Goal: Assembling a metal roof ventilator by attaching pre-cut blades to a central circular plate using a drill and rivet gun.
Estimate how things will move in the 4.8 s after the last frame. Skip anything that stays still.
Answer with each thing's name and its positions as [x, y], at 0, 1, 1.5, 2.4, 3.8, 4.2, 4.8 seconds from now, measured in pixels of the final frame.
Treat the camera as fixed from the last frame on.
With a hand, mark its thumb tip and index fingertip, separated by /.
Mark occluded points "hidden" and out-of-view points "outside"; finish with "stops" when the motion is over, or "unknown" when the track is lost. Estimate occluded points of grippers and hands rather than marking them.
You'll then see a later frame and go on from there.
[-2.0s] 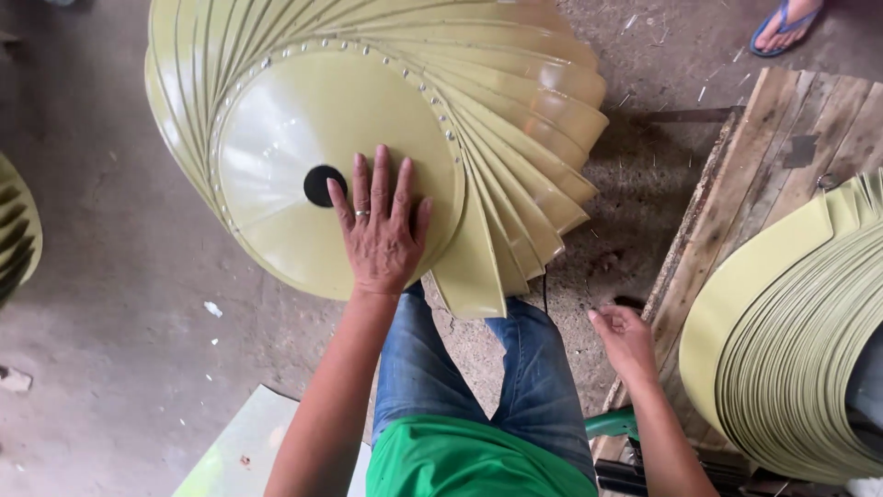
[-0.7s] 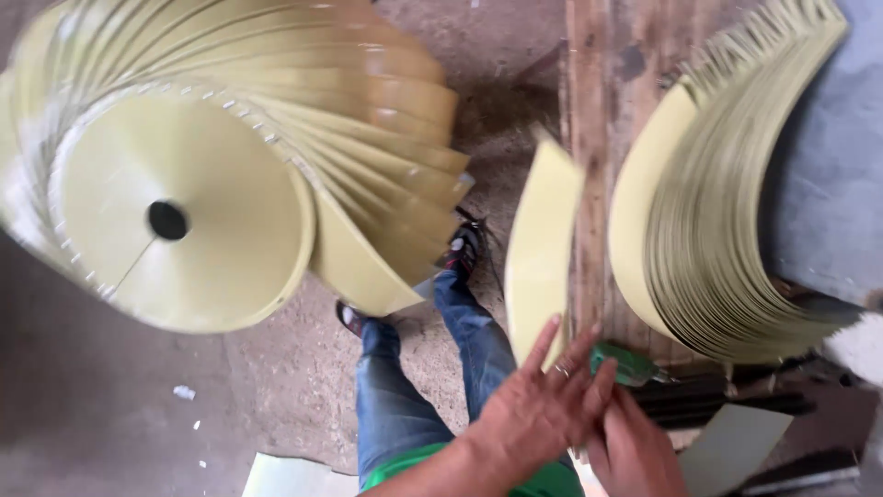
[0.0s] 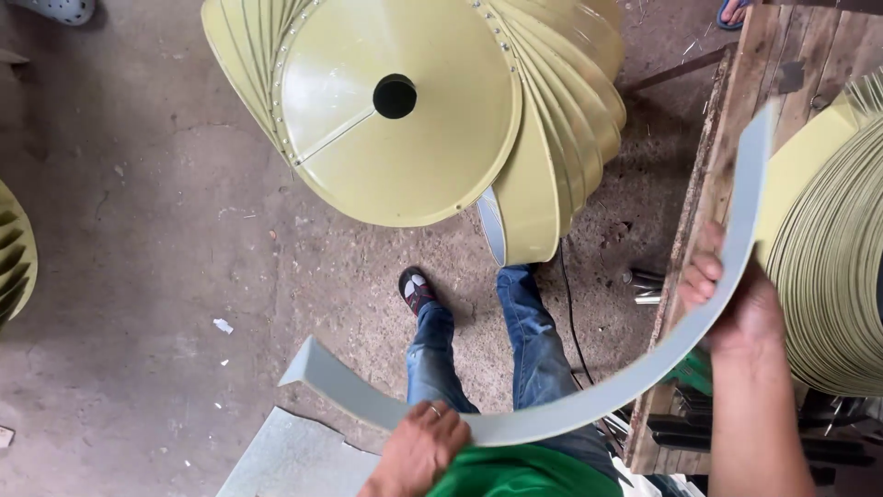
curved yellow-green metal blade: [628, 382] [546, 217] [530, 209] [521, 198] [517, 206] [520, 195] [517, 196]
left hand: [459, 442]/[455, 435] [417, 197]/[436, 200] [420, 198]/[440, 194] [419, 190]/[440, 185] [431, 218]/[452, 237] [547, 92]/[473, 18] [545, 93]/[483, 28]
right hand: [751, 268]/[698, 251] [549, 205]/[585, 161] [536, 193]/[563, 149] [534, 162]/[548, 130] [530, 154]/[543, 119] [529, 165]/[536, 130] [526, 164]/[538, 125]

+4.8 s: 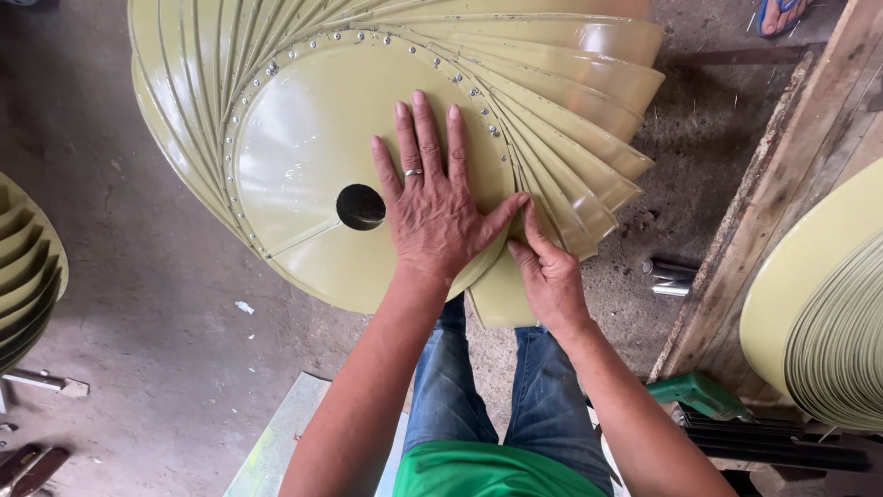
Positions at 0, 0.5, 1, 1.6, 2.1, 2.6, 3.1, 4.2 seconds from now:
green corded electric drill: [701, 395] [701, 395] [701, 395] [701, 395] [691, 390] [737, 422] outside [647, 234]
left hand: [529, 195]/[446, 107] [527, 197]/[442, 108] [524, 202]/[444, 110] [525, 214]/[440, 122] [443, 183]/[412, 143] [448, 181]/[417, 143] [458, 182]/[422, 150] [445, 185]/[406, 152]
right hand: [512, 247]/[528, 202] [509, 248]/[530, 199] [521, 302]/[568, 261] [654, 383]/[668, 379] [646, 372]/[653, 381] [707, 415]/[701, 424] outside [627, 333]/[628, 230]

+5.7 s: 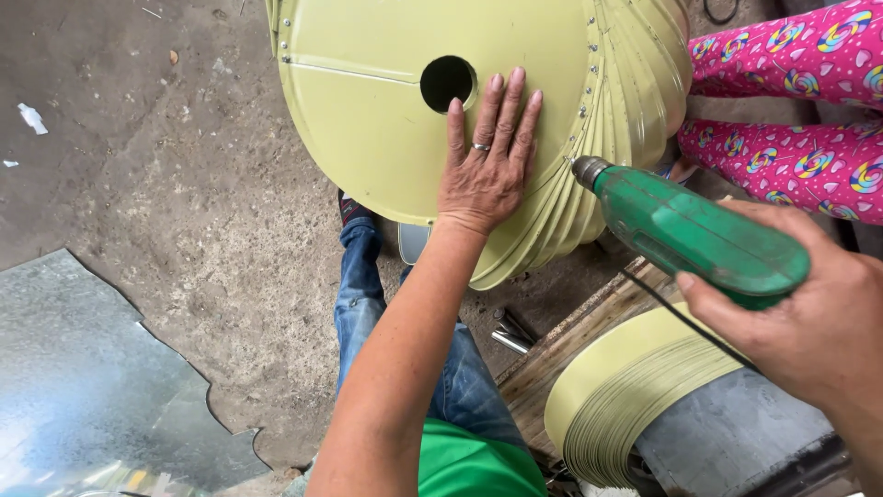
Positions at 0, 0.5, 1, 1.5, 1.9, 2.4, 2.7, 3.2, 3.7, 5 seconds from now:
green corded electric drill: [693, 235] [652, 220] [654, 220] [650, 223] [649, 222] [653, 219] [652, 218] [647, 211] [654, 211] [645, 211]
left hand: [525, 142]/[531, 89] [521, 144]/[527, 92] [521, 145]/[536, 96] stops
right hand: [687, 272]/[722, 206] [649, 272]/[693, 193] [651, 269]/[688, 193] [647, 270]/[684, 193] [648, 267]/[685, 190] [651, 271]/[691, 187] [650, 277]/[686, 187] [645, 269]/[686, 184] [650, 268]/[685, 182] [643, 268]/[678, 183]

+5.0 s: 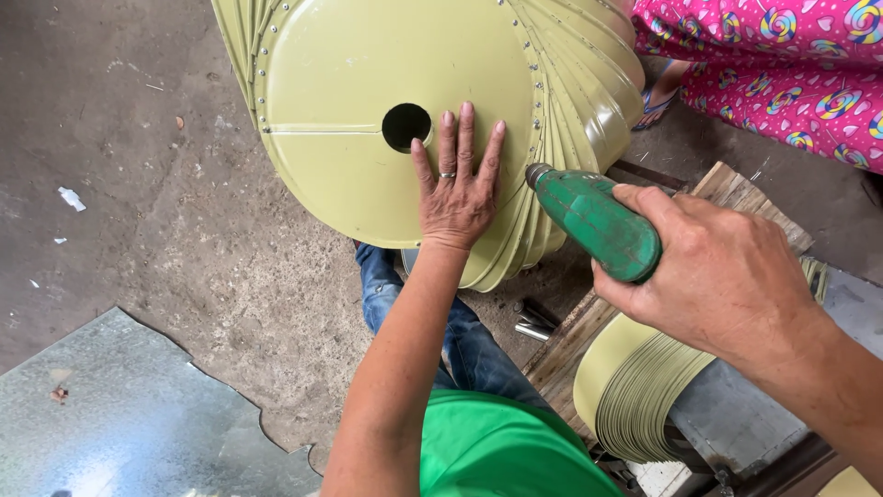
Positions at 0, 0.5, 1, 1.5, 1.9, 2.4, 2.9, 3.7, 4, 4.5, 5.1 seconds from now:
green corded electric drill: [596, 221] [597, 218] [591, 225] [626, 232] [652, 228] [624, 232] [594, 222] [601, 198] [746, 329] [552, 475] [545, 447]
left hand: [491, 164]/[498, 122] [489, 163]/[496, 121] [488, 166]/[495, 124] [497, 166]/[505, 120] [500, 165]/[505, 120] [500, 164]/[507, 120] [490, 163]/[499, 120] [493, 159]/[501, 115] [508, 169]/[522, 128] [494, 153]/[482, 103] outside
right hand: [602, 274]/[622, 191] [599, 266]/[619, 188] [598, 268]/[620, 193] [637, 266]/[657, 202] [660, 264]/[679, 205] [630, 265]/[651, 203] [608, 261]/[630, 187] [615, 254]/[638, 177] [734, 388]/[748, 325] outside/[550, 462] [508, 434]/[552, 452]

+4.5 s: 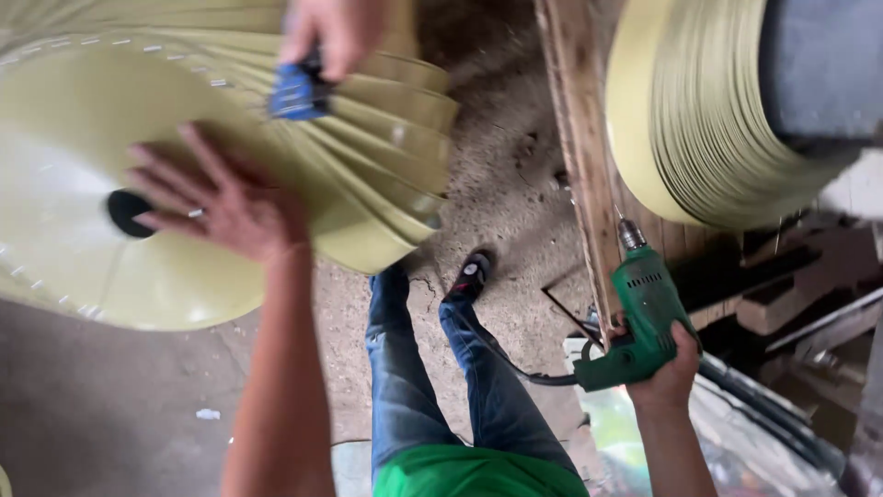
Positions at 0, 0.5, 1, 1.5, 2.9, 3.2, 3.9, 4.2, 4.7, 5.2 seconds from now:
green corded electric drill: [644, 311] [659, 275] [662, 264] [637, 266] stops
curved yellow-green metal blade: hidden hidden hidden hidden hidden hidden [383, 245] [355, 228] [310, 240] [306, 244]
left hand: [239, 142]/[176, 128] [72, 176]/[64, 195] [43, 197]/[30, 198] [102, 167]/[108, 182] [218, 113]/[169, 75] [217, 119]/[167, 83] [236, 196]/[207, 168] [277, 298]/[283, 296] [181, 285]/[224, 248] [186, 287]/[221, 250]
right hand: [680, 323]/[646, 295] [618, 294]/[678, 273] [610, 264]/[658, 255] [691, 227]/[679, 227] unknown

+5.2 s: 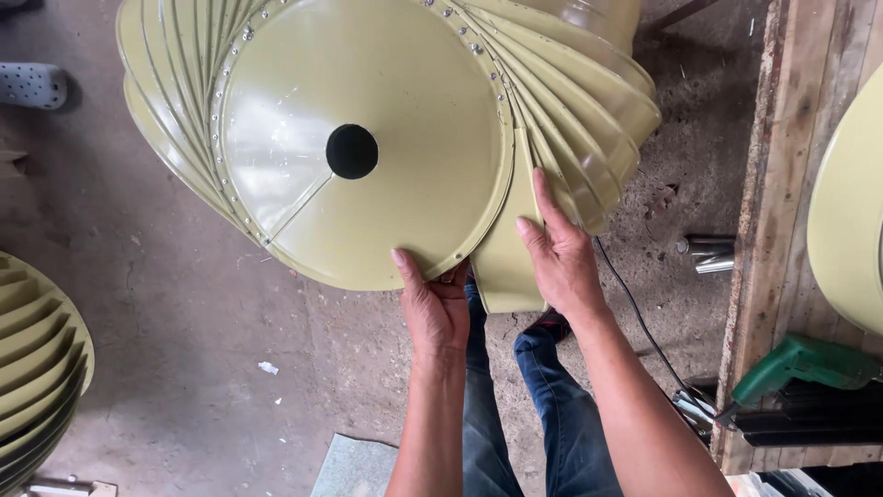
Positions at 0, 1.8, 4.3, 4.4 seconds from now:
curved yellow-green metal blade: [512, 248] [505, 240] [500, 231] [500, 231]
left hand: [392, 258]/[415, 231] outside unknown
right hand: [518, 222]/[541, 168] [522, 191]/[531, 153] [613, 306]/[615, 288] [620, 308]/[621, 291]

